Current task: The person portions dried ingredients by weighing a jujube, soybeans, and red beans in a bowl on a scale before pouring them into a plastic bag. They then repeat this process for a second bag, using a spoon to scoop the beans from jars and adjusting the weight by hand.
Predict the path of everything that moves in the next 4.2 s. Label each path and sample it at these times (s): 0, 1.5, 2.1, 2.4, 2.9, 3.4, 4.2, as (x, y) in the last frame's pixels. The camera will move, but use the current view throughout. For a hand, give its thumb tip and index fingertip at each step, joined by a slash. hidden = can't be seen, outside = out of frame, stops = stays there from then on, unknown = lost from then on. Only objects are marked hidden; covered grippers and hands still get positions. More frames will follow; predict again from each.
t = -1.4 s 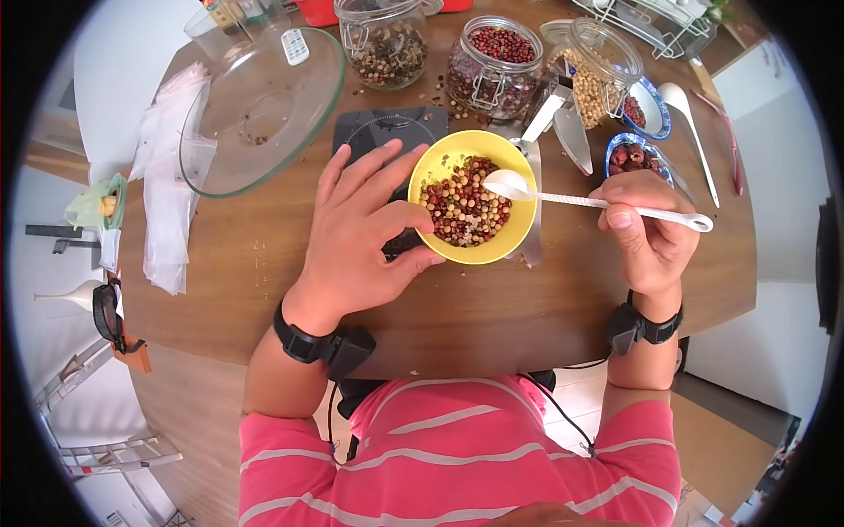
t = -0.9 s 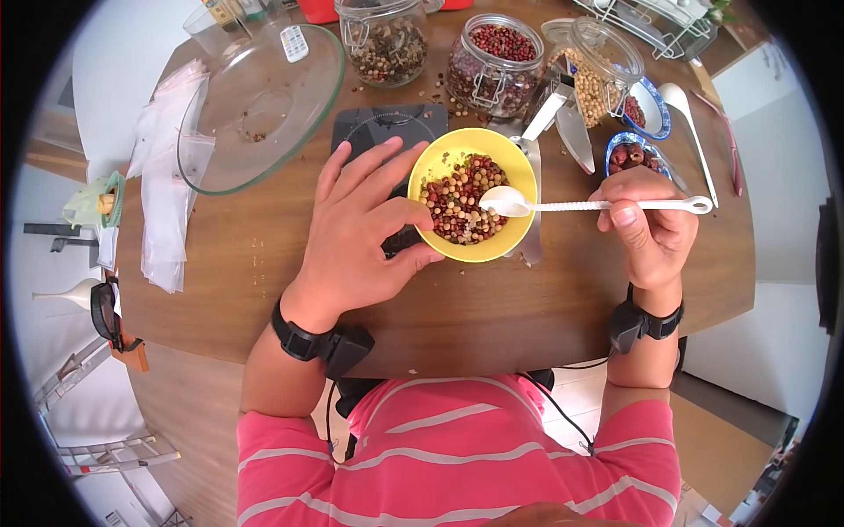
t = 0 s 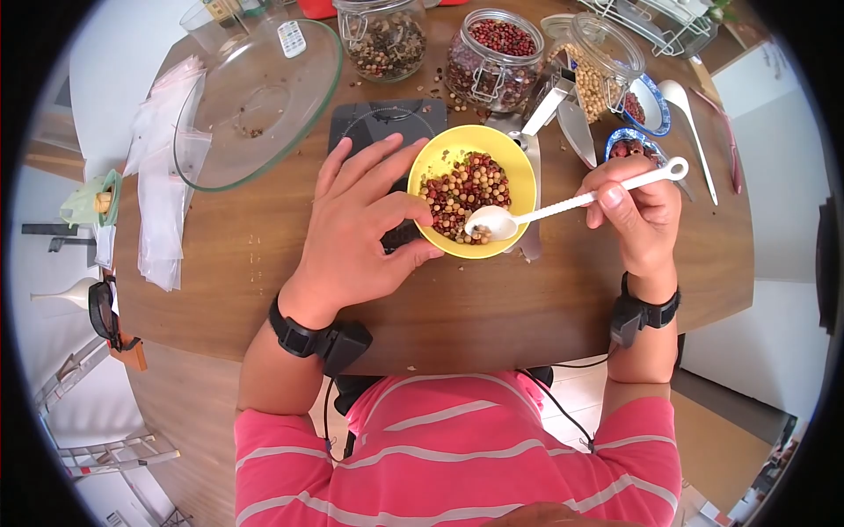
yellow bowl of mixed beans: (471, 192) (471, 190) (471, 189) (477, 196) (495, 205) (492, 203) (485, 199)
white long-handled measuring spoon with ring end: (578, 202) (567, 195) (573, 190) (570, 186) (637, 173) (717, 84) (734, 175)
left hand: (433, 250)/(417, 223) (434, 249)/(419, 221) (437, 249)/(419, 221) (441, 255)/(426, 226) (457, 260)/(447, 232) (451, 261)/(437, 231) (446, 261)/(436, 233)
right hand: (604, 189)/(596, 184) (593, 184)/(582, 181) (597, 170)/(589, 170) (598, 161)/(589, 162) (676, 148)/(663, 150) (744, 101)/(729, 99) (770, 207)/(761, 189)

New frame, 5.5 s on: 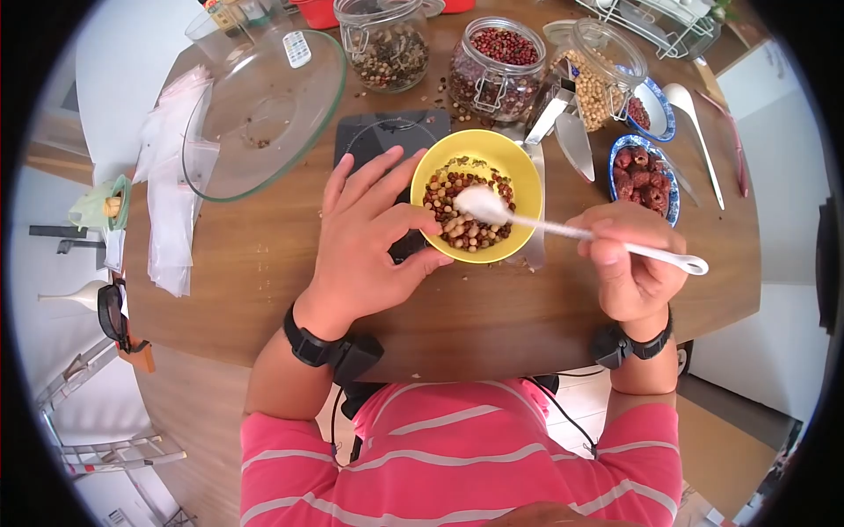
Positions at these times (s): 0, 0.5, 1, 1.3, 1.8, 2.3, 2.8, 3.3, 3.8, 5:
white long-handled measuring spoon with ring end: (580, 235) (567, 221) (558, 222) (555, 216) (556, 212) (545, 192) (553, 200) (543, 193) (563, 176) (563, 188)
right hand: (585, 246)/(592, 232) (587, 226)/(586, 210) (580, 224)/(576, 209) (583, 213)/(579, 203) (587, 208)/(584, 201) (580, 171)/(568, 174) (575, 187)/(567, 184) (575, 174)/(563, 175) (592, 161)/(580, 161) (591, 174)/(579, 172)

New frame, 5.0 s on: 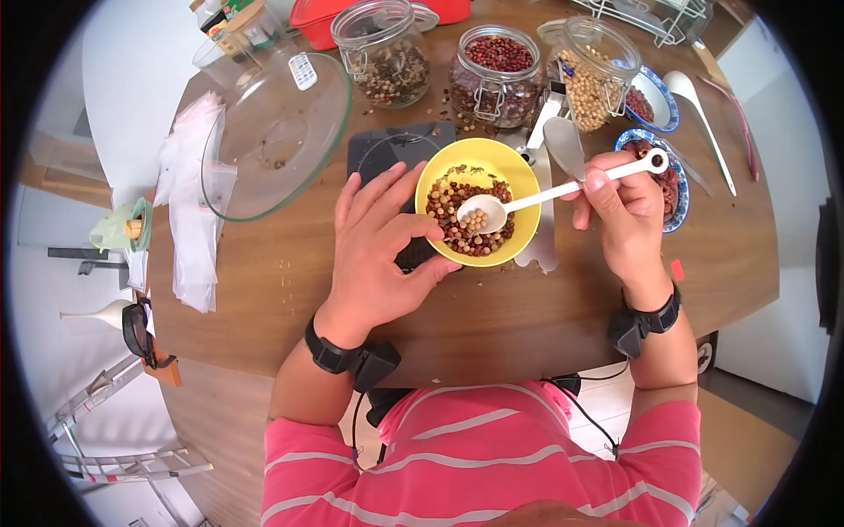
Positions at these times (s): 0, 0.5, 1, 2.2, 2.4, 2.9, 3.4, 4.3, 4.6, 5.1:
white long-handled measuring spoon with ring end: (563, 190) (613, 176) (709, 73) (595, 219) (595, 219) (585, 217) (583, 213) (578, 214) (565, 216) (562, 201)
right hand: (589, 174)/(578, 172) (655, 145)/(641, 148) (741, 84)/(728, 82) (598, 228)/(605, 215) (599, 228)/(604, 216) (594, 222)/(595, 210) (600, 211)/(594, 201) (601, 206)/(594, 201) (590, 199)/(582, 199) (589, 167)/(580, 176)

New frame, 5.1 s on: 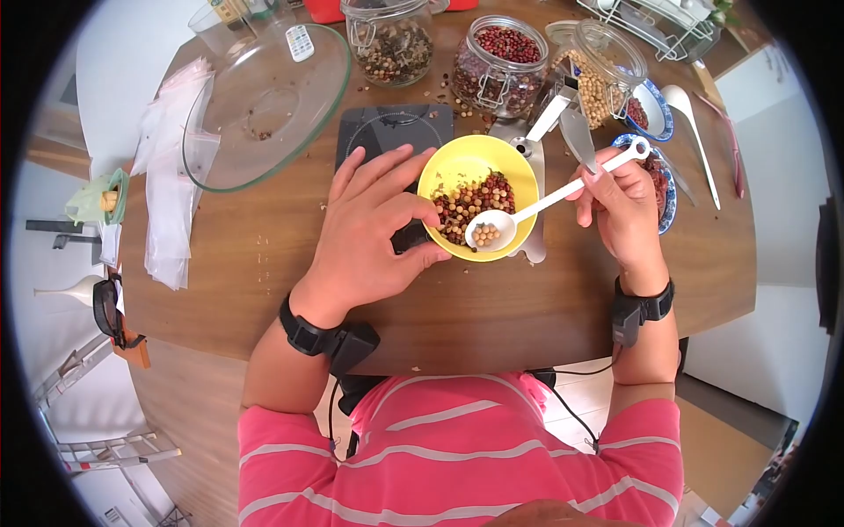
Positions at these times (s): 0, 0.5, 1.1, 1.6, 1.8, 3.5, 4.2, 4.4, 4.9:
yellow bowl of mixed beans: (477, 198) (484, 204) (492, 207) (498, 217) (501, 221) (487, 205) stops
white long-handled measuring spoon with ring end: (559, 194) (588, 189) (711, 106) (695, 106) (740, 169) (566, 222) (567, 211) stops
right hand: (590, 164)/(579, 171) (623, 160)/(613, 162) (740, 123)/(728, 118) (710, 119)/(706, 109) (777, 208)/(765, 193) (579, 229)/(580, 215) (592, 207)/(586, 199) (595, 204)/(587, 197) (597, 200)/(590, 198)

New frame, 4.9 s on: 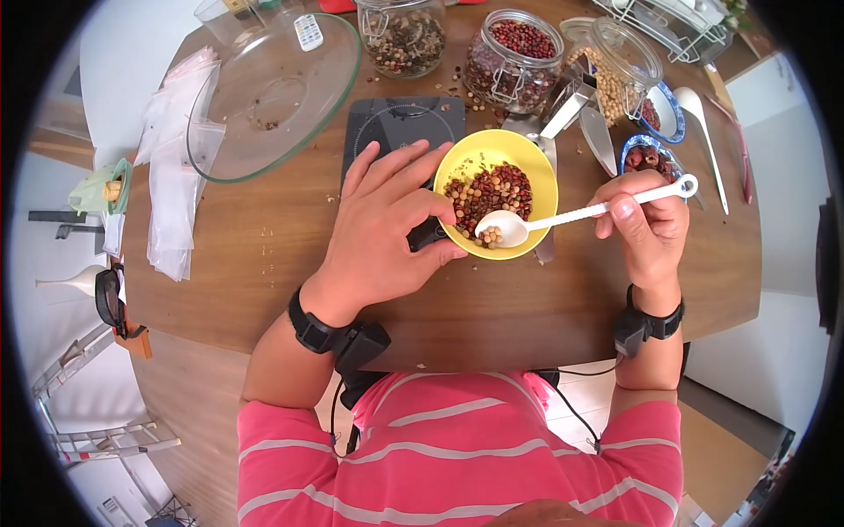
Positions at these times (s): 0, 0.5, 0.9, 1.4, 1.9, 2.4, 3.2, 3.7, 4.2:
yellow bowl of mixed beans: (497, 198) (496, 196) (495, 195) (495, 194) (495, 194) (503, 202) (516, 217) (515, 220) (497, 196)
white long-handled measuring spoon with ring end: (587, 212) (591, 207) (592, 207) (591, 209) (588, 211) (583, 207) (727, 140) (707, 96) (738, 176)
right hand: (612, 201)/(605, 199) (616, 195)/(610, 193) (617, 197)/(613, 193) (617, 203)/(612, 194) (610, 205)/(605, 199) (612, 192)/(604, 188) (757, 161)/(746, 153) (733, 106)/(720, 106) (775, 217)/(767, 199)

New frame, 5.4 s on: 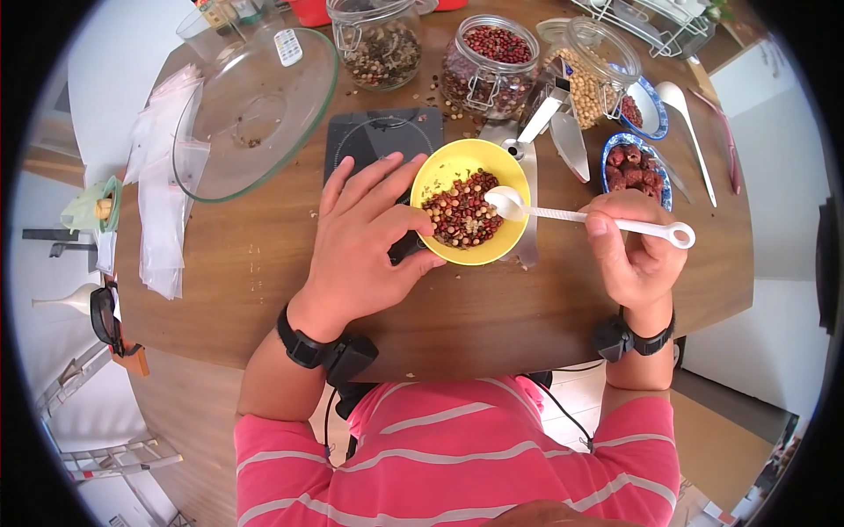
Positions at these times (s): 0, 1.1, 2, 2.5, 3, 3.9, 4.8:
yellow bowl of mixed beans: (471, 202) hidden hidden hidden hidden (469, 201) (487, 216)
white long-handled measuring spoon with ring end: (587, 217) (582, 203) (584, 207) (577, 205) (564, 218) (563, 225) (583, 191)
right hand: (587, 216)/(596, 214) (592, 194)/(594, 194) (594, 200)/(597, 199) (591, 199)/(590, 199) (580, 216)/(574, 210) (580, 223)/(578, 213) (615, 166)/(605, 166)

